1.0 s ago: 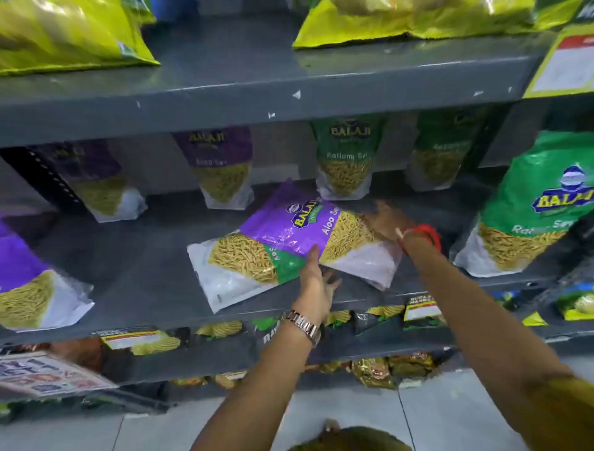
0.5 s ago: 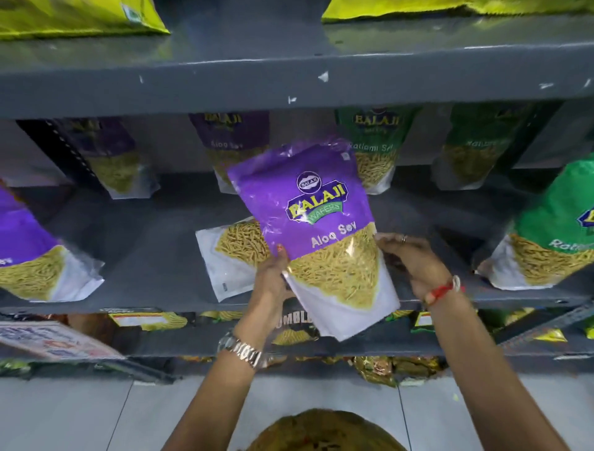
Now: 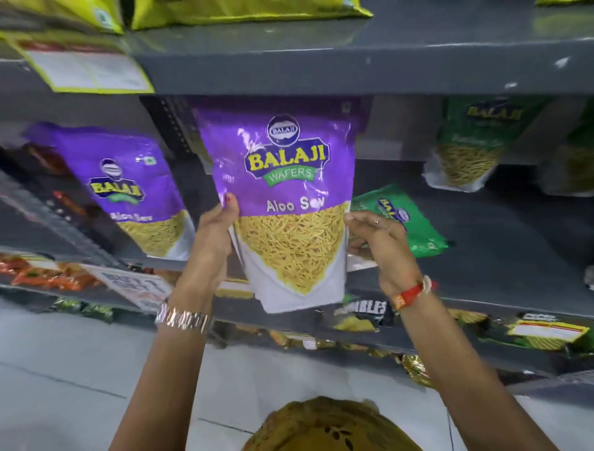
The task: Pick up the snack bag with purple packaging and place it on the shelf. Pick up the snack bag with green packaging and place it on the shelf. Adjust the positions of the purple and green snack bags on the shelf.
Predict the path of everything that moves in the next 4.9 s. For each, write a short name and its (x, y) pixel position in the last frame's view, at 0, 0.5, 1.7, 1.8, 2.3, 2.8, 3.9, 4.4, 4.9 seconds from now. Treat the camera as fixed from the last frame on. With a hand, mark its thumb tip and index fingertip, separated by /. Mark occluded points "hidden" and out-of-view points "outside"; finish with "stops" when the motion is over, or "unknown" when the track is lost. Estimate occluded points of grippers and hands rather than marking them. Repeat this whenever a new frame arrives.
purple Balaji Aloo Sev bag: (286, 200) (313, 201) (67, 255) (67, 255) (67, 255) (67, 255) (338, 212) (315, 209) (189, 226)
green Balaji Ratlami Sev bag: (390, 223) (390, 223) (214, 247) (203, 235) (219, 224) (316, 222) (455, 217) stops
left hand: (236, 198)/(258, 205) (279, 205)/(277, 207) (211, 286)/(210, 277) (205, 283)/(204, 269) (227, 270)/(218, 255) (278, 257)/(270, 237) (313, 235)/(320, 238) (289, 231)/(290, 231) (228, 252)/(227, 248)
right hand: (344, 220)/(343, 219) (334, 219)/(329, 224) (238, 278)/(250, 283) (236, 273)/(246, 269) (255, 256)/(262, 241) (317, 256)/(339, 241) (360, 235)/(354, 240) (336, 226)/(332, 230) (308, 233)/(308, 229)

